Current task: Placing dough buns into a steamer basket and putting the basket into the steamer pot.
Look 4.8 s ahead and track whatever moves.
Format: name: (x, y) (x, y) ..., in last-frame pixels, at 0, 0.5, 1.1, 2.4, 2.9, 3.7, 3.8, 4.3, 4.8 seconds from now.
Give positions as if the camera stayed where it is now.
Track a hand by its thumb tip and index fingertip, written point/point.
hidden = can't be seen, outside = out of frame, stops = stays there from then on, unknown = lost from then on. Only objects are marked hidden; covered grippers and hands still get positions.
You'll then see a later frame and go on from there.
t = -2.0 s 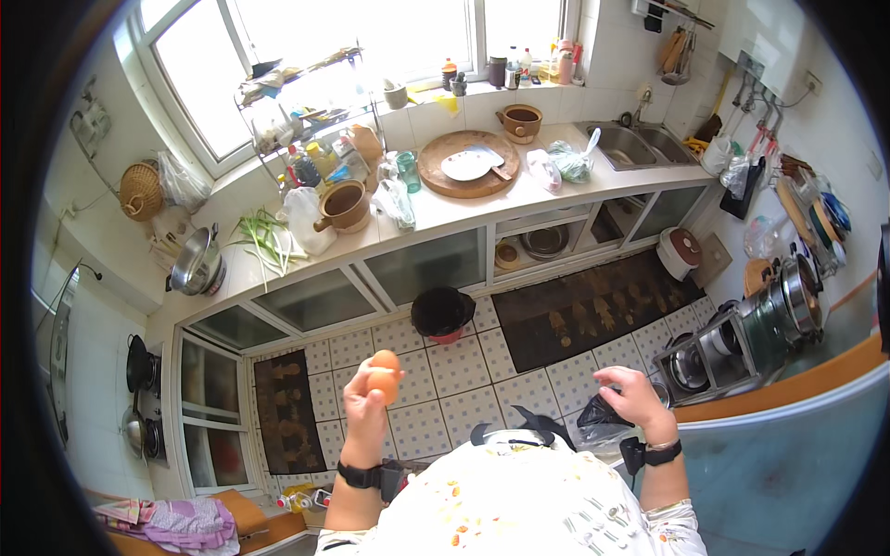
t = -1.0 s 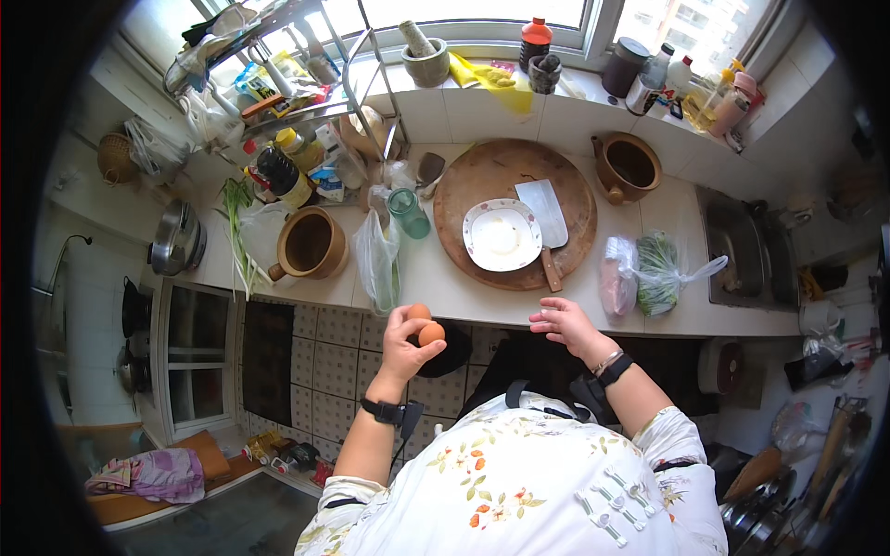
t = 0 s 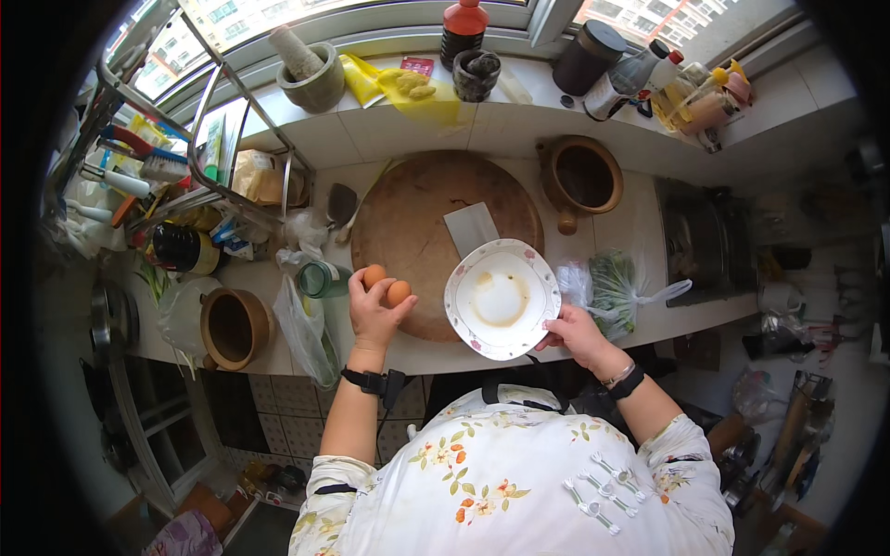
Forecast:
pair of brown eggs: (387, 285) (554, 256) (550, 233) (562, 233) stops
white floral-rimmed plate: (502, 299) (638, 386) (684, 364) (734, 288) (705, 250) (721, 246) stops
beige dishcloth: hidden hidden (684, 260) (684, 260) (684, 260) (666, 251) (665, 256) (743, 264) (736, 285)
left hand: (412, 299)/(392, 283) (560, 280)/(554, 259) (567, 243)/(554, 229) (687, 302)/(686, 294) (693, 340)/(690, 332) (691, 357)/(685, 351) (686, 368)/(680, 362) (689, 337)/(683, 333) (694, 332)/(687, 329)
right hand: (545, 322)/(536, 318) (633, 426)/(629, 419) (678, 398)/(674, 396) (738, 310)/(734, 309) (710, 264)/(706, 262) (671, 274)/(662, 269) (672, 278)/(663, 274) (768, 283)/(769, 272) (754, 300)/(758, 292)

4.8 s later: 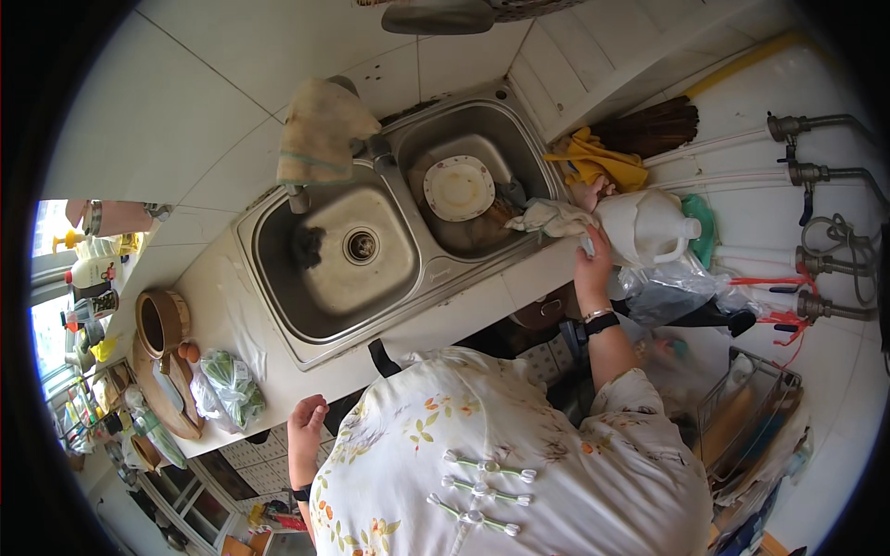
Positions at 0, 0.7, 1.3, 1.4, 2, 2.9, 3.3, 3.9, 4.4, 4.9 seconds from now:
beige dishcloth: (551, 218) (531, 194) (531, 194) (531, 194) (531, 194) (531, 194) hidden hidden hidden hidden
brown clay pot with handle and spout: (161, 322) (161, 322) (161, 322) (159, 322) (153, 353) (196, 396) (182, 436) (191, 453) stops
small clear glass dish: hidden hidden (172, 319) (172, 319) (160, 343) (191, 386) (126, 274) (130, 252) (133, 269) (132, 261)
left hand: (323, 407)/(322, 400) (222, 400)/(213, 393) (174, 356)/(177, 348) (176, 352)/(179, 346) (185, 382)/(187, 378) (234, 431)/(234, 420) (227, 463)/(228, 459) (235, 474)/(237, 472) stops
right hand: (575, 246)/(587, 226) (556, 238)/(552, 223) (483, 397)/(483, 386) (484, 403)/(484, 392) (271, 405)/(263, 400) (182, 373)/(185, 363) (134, 280)/(140, 278) (135, 253)/(140, 254) (139, 270)/(144, 270) (138, 266)/(142, 270)

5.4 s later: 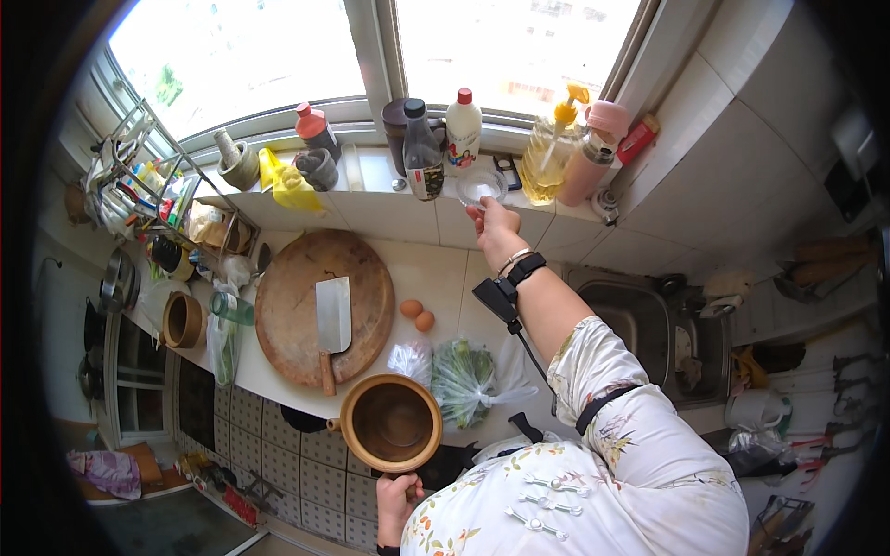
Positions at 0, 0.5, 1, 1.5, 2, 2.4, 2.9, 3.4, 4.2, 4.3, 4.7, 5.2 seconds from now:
brown clay pot with handle and spout: (391, 423) (391, 420) (416, 372) (433, 311) (327, 401) (347, 426) (351, 437) (355, 432) (367, 413) (366, 415) (367, 418) (406, 409)
small clear glass dish: (481, 188) (483, 186) (425, 284) (425, 284) (425, 284) (425, 284) (424, 284) (443, 257) (495, 174) stops
small dark blue bottle opener: (508, 171) (508, 171) (507, 170) (510, 179) (503, 195) (476, 286) hidden hidden hidden hidden (500, 211) (495, 188)
left hand: (412, 476)/(415, 474) (411, 474)/(415, 470) (424, 434)/(428, 431) (435, 373)/(437, 368) (359, 455)/(358, 444) (376, 479)/(375, 463) (381, 486)/(381, 476) (383, 481)/(385, 474) (389, 470)/(392, 462) (390, 473)/(392, 464) (391, 473)/(394, 468) (419, 475)/(420, 460)
right hand: (482, 198)/(481, 202) (490, 193)/(497, 196) (510, 201)/(509, 180) (512, 208)/(513, 202) (497, 213)/(508, 214) (484, 286)/(481, 283) (449, 287)/(449, 286) (474, 272)/(474, 272) (502, 199)/(502, 198) (509, 192)/(510, 189) (510, 203)/(504, 193) (512, 219)/(501, 203)

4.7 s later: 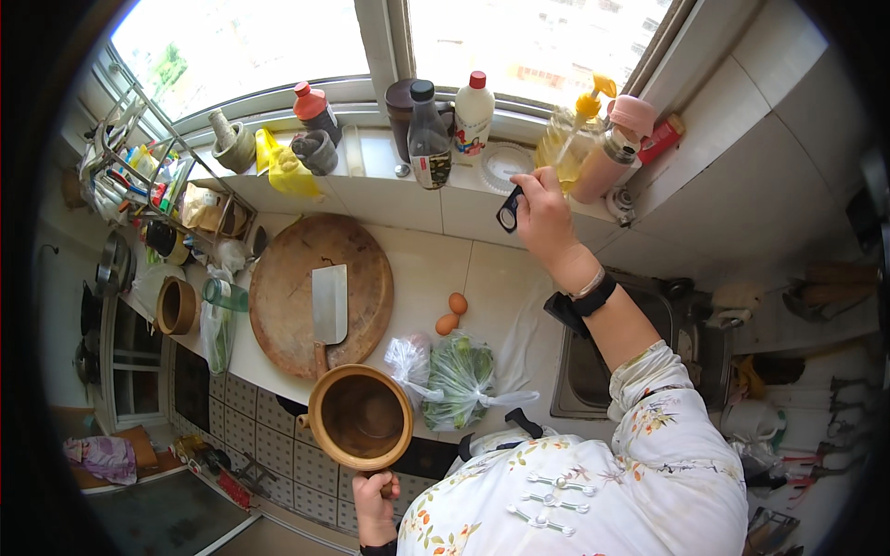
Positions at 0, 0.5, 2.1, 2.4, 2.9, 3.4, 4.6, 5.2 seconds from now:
brown clay pot with handle and spout: (360, 417) (401, 412) (667, 353) (669, 353) (673, 356) (681, 354) (681, 355) (686, 360)
small dark blue bottle opener: (510, 210) (510, 170) hidden hidden hidden hidden hidden hidden
left hand: (384, 474)/(387, 468) (412, 480)/(414, 464) (653, 393)/(652, 395) (655, 393)/(653, 395) (656, 395)/(654, 395) (664, 393)/(663, 396) (667, 396)/(666, 399) (669, 398)/(668, 402)
right hand: (520, 198)/(514, 186) (521, 214)/(510, 197) (712, 353)/(710, 342) (693, 366)/(689, 356) (660, 362)/(647, 354) (668, 350)/(655, 338) (669, 353)/(654, 342) (674, 357)/(661, 347)

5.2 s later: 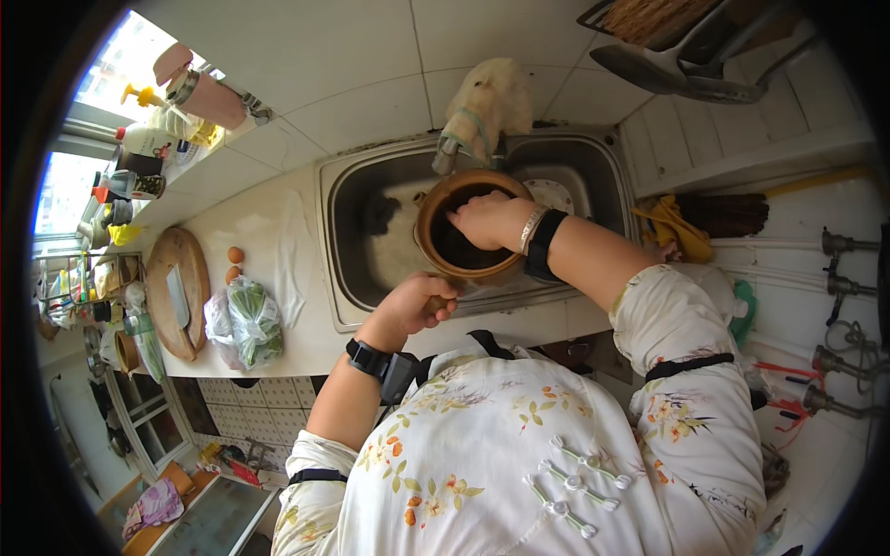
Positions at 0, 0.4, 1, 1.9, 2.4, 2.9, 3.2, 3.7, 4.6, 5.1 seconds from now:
brown clay pot with handle and spout: (474, 227) (459, 221) (430, 231) (338, 213) (299, 202) (416, 211) (438, 204) (433, 203) (450, 205) (450, 205)
left hand: (449, 291)/(460, 294) (445, 280)/(454, 286) (425, 287)/(432, 288) (339, 270)/(320, 255) (297, 265)/(269, 253) (415, 268)/(417, 268) (432, 261)/(438, 259) (426, 259)/(432, 258) (430, 267)/(433, 265) (427, 260)/(433, 261)
right hand: (471, 226)/(454, 217) (496, 214)/(491, 215) (542, 249)/(527, 240) (549, 258)/(537, 250) (546, 278)/(536, 270) (575, 300)/(565, 291) (585, 304)/(576, 296) (570, 294)/(558, 285) (427, 195)/(421, 193) (429, 189)/(424, 183)

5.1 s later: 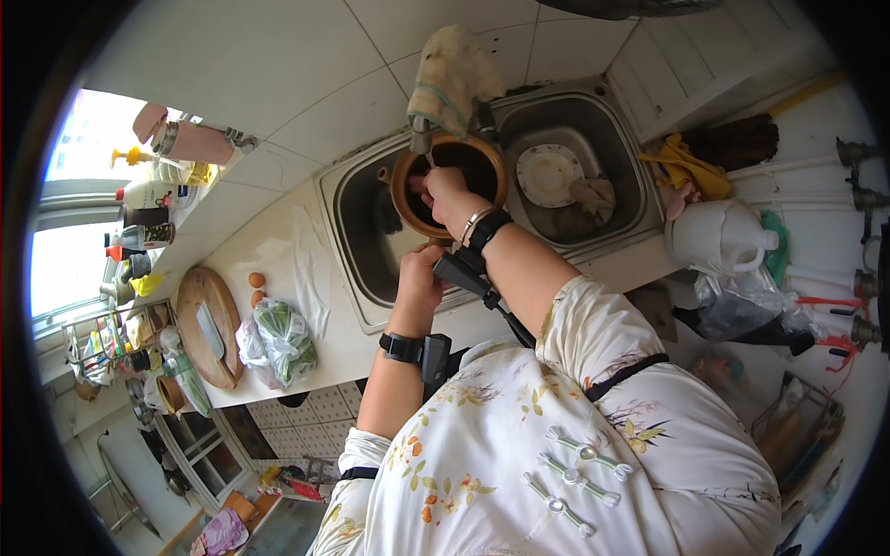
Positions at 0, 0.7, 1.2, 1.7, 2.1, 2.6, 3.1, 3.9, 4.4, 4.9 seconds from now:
brown clay pot with handle and spout: (448, 186) (454, 185) (454, 185) (456, 186) (462, 188) (456, 194) (485, 196) (344, 209) (397, 199) (478, 199)
left hand: (436, 245)/(443, 245) (443, 245)/(449, 249) (444, 246)/(446, 252) (446, 247)/(452, 252) (446, 248)/(450, 253) (445, 246)/(462, 247) (464, 245)/(487, 251) (347, 272)/(322, 251) (378, 257)/(376, 264) (434, 241)/(462, 248)
right hand: (426, 176)/(420, 171) (433, 170)/(424, 171) (437, 169)/(425, 169) (438, 171)/(428, 173) (449, 171)/(443, 174) (478, 156)/(463, 147) (549, 154)/(542, 142) (524, 215)/(516, 211) (484, 229)/(479, 204) (499, 199)/(512, 145)

